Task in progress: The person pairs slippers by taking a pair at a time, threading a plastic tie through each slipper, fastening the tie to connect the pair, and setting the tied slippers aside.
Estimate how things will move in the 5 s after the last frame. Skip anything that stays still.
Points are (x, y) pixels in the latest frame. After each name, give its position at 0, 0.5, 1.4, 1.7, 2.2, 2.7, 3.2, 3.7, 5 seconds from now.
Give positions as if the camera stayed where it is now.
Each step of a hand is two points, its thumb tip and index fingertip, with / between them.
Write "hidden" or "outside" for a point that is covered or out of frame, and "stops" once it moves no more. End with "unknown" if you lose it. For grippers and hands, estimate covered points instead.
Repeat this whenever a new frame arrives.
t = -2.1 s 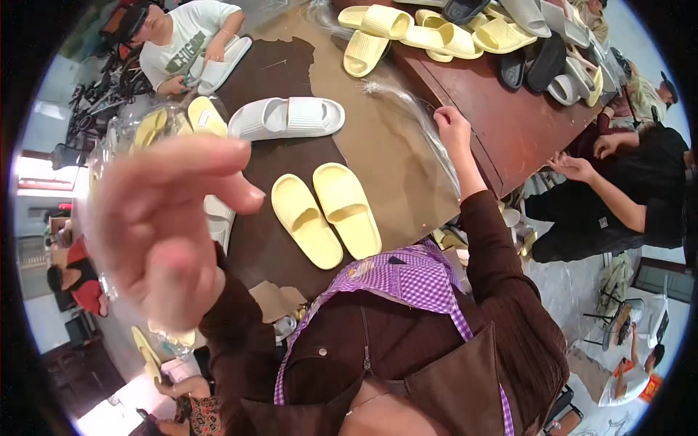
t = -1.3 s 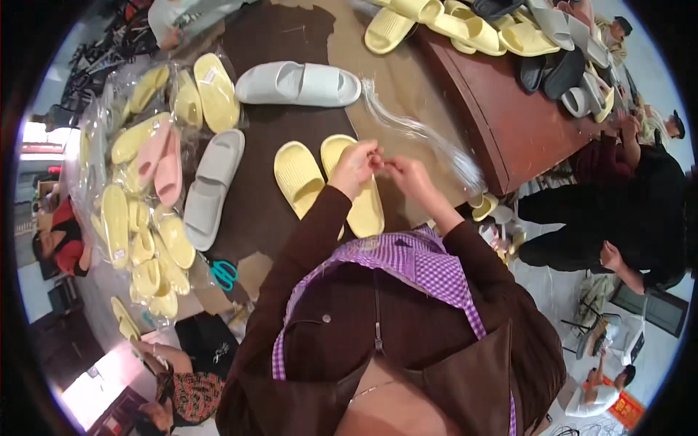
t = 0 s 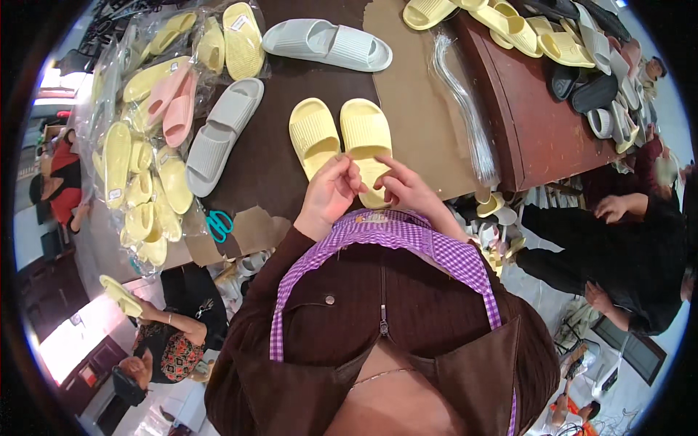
yellow slipper: (316, 142) (316, 142) (316, 142) (316, 142) (316, 142) (319, 141) (321, 139) (319, 143) (327, 174)
yellow slipper: (368, 146) (368, 146) (362, 143) (356, 159) stops
thin clear plastic tie: (365, 160) (376, 217) (364, 168) (386, 140) (373, 106) (361, 97) (326, 102) (347, 89) (339, 117)
left hand: (343, 157)/(351, 160) (312, 194)/(317, 196) (364, 166)/(370, 166) (363, 164)/(367, 161) (336, 187)/(341, 188) (327, 146)/(330, 148) (333, 139)/(336, 140) (323, 153)/(327, 148) (331, 119)/(336, 120)
right hand: (388, 177)/(379, 172) (407, 193)/(406, 194) (367, 153)/(363, 150) (398, 123)/(395, 118) (377, 105)/(380, 103) (366, 105)/(368, 101) (333, 104)/(329, 102) (353, 95)/(351, 92) (352, 113)/(348, 112)

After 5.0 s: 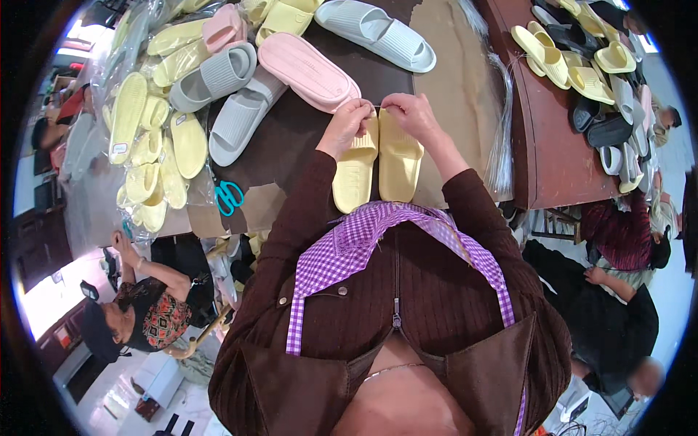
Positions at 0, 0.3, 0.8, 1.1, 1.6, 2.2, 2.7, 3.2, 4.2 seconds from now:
yellow slipper: (356, 161) (356, 161) (356, 161) (356, 161) (356, 161) (361, 152) (403, 127) (547, 138) (574, 143)
yellow slipper: (399, 156) (399, 156) (399, 156) (399, 156) (399, 156) (412, 149) (449, 153) (572, 178) (581, 175)
left hand: (369, 107)/(373, 110) (367, 106)/(371, 110) (367, 108)/(369, 110) (366, 108)/(367, 110) (364, 111)/(368, 107) (345, 172)/(342, 171) (397, 165)/(397, 167) (374, 141)/(376, 140) (305, 103)/(299, 102)
right hand: (391, 106)/(387, 104) (387, 107)/(385, 105) (377, 108)/(377, 107) (377, 108)/(376, 106) (383, 105)/(381, 99) (403, 176)/(403, 174) (431, 177)/(424, 164) (552, 189)/(550, 178) (489, 125)/(495, 114)

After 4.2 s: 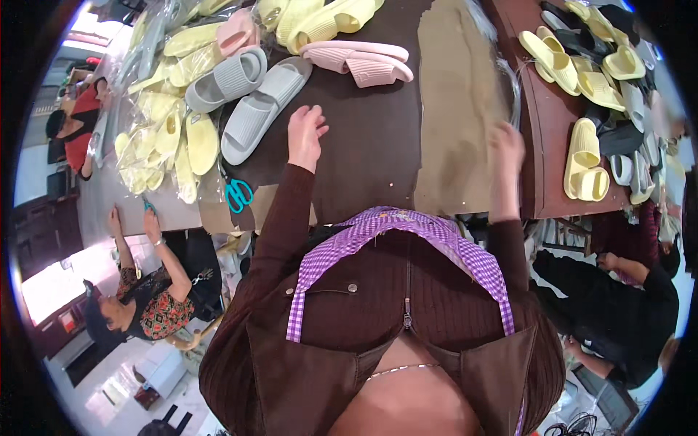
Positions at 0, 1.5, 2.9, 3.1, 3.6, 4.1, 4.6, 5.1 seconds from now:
pink slipper: (340, 57) (362, 161) (357, 133) stops
pink slipper: (376, 71) (405, 133) (410, 140) stops
bundle of clear plastic ties: (514, 109) (514, 109) (513, 104) (502, 102) (503, 106) (494, 128) (490, 131) (483, 123)
thin clear plastic tie: hidden hidden hidden hidden hidden (438, 120) (439, 123) (426, 134)
left hand: (315, 107)/(310, 106) (332, 171)/(332, 157) (347, 154)/(347, 142) (353, 161)/(354, 148) (356, 155)/(356, 146) (434, 126)/(437, 123) (444, 126)/(447, 127) (430, 119)/(430, 121)
right hand: (497, 132)/(503, 122) (438, 117)/(430, 118) (512, 105)/(517, 105) (494, 102)/(497, 102) (502, 88)/(501, 89) (452, 101)/(447, 99) (439, 119)/(440, 116) (474, 120)/(479, 112)

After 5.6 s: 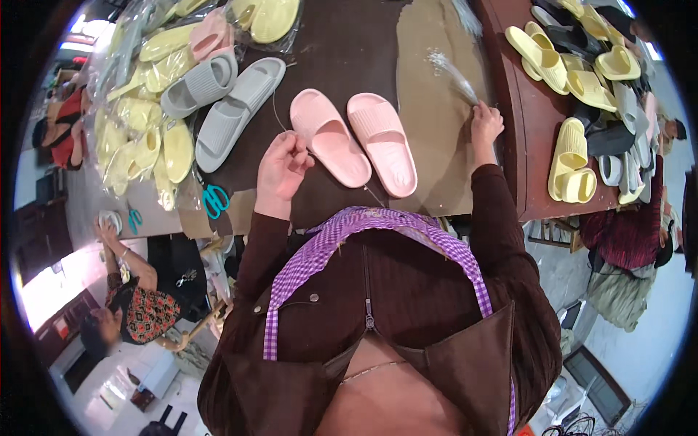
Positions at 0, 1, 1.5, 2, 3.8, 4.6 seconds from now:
pink slipper: (383, 143) (383, 143) (383, 143) (373, 132) (348, 172) (348, 172)
bundle of clear plastic ties: (479, 107) (445, 80) stops
thin clear plastic tie: (305, 152) (387, 193) (387, 198) (383, 164) hidden (321, 98)
left hand: (290, 136)/(293, 136) (356, 186)/(364, 187) (369, 190)/(374, 193) (368, 171)/(373, 172) (343, 157)/(350, 162) (339, 134)/(344, 137)
right hand: (477, 107)/(480, 102) (404, 175)/(397, 180) (399, 191)/(395, 198) (382, 130)/(382, 133) (378, 100)/(380, 98) (332, 101)/(331, 101)

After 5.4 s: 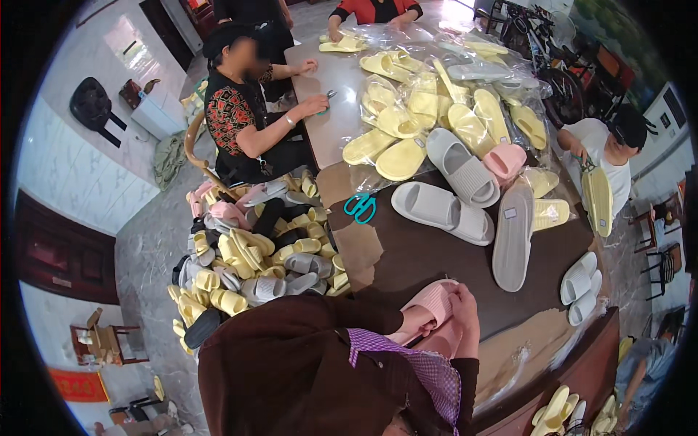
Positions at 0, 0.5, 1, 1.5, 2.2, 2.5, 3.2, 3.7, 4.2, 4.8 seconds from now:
pink slipper: (430, 306) (436, 303) (417, 318) (417, 318) (417, 318) (417, 318) (417, 318) (417, 318) (417, 318) (430, 320)
pink slipper: (444, 340) (444, 340) (444, 340) (444, 340) (444, 340) (444, 340) (444, 340) (444, 340) (444, 340) (463, 374)
thin clear plastic tie: (449, 281) (483, 289) (471, 298) (480, 299) (469, 307) (468, 307) (466, 305) (464, 302) (467, 312) hidden
left hand: (436, 317)/(433, 322) (433, 319)/(435, 323) (453, 301)/(458, 301) (459, 306)/(463, 305) (466, 301)/(466, 302) (466, 302)/(466, 304) (462, 303)/(464, 303) (460, 299)/(462, 299) (457, 297)/(460, 296) (429, 310)/(433, 300)
right hand: (452, 294)/(452, 291) (475, 297)/(475, 297) (463, 306)/(463, 305) (474, 305)/(475, 303) (470, 315)/(471, 313) (468, 314)/(470, 314) (466, 311)/(470, 309) (465, 309)/(467, 307) (481, 323)/(484, 319) (440, 338)/(451, 337)

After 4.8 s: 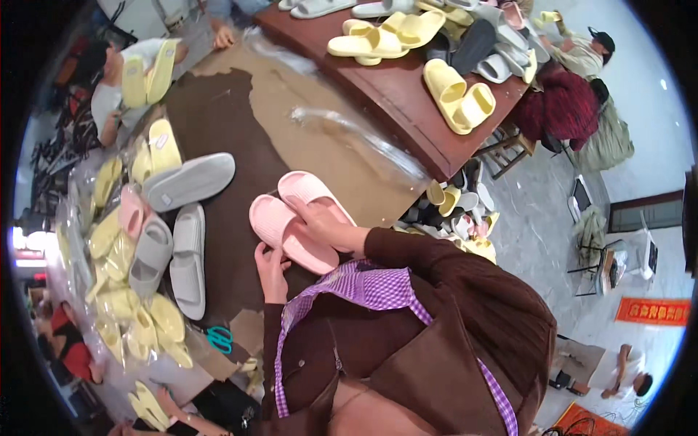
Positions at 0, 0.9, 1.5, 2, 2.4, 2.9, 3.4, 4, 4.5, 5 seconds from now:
pink slipper: (292, 234) (418, 54) stops
pink slipper: (313, 199) (446, 64) stops
light gray slipper: (183, 211) (183, 211) (201, 207) (227, 229) (270, 259) (266, 257) (266, 258) (279, 254) stops
light gray slipper: hidden (152, 197) (177, 195) (197, 214) (260, 200) (294, 205) (302, 213) (347, 165) (300, 213) (303, 215)
left hand: (277, 247)/(270, 242) (214, 212)/(198, 205) (209, 205)/(206, 187) (251, 237)/(237, 237) (275, 266)/(257, 247) (264, 285)/(257, 272) (255, 283)/(262, 283) (242, 262)/(248, 260) (264, 260)/(247, 255) (264, 284)/(258, 278)
right hand: (300, 223)/(295, 212) (401, 87)/(402, 76) (320, 192)/(314, 189) (257, 206)/(253, 197) (291, 183)/(290, 186) (317, 190)/(318, 196) (328, 204)/(328, 210) (348, 116)/(342, 119) (312, 197)/(306, 191) (341, 142)/(340, 135)

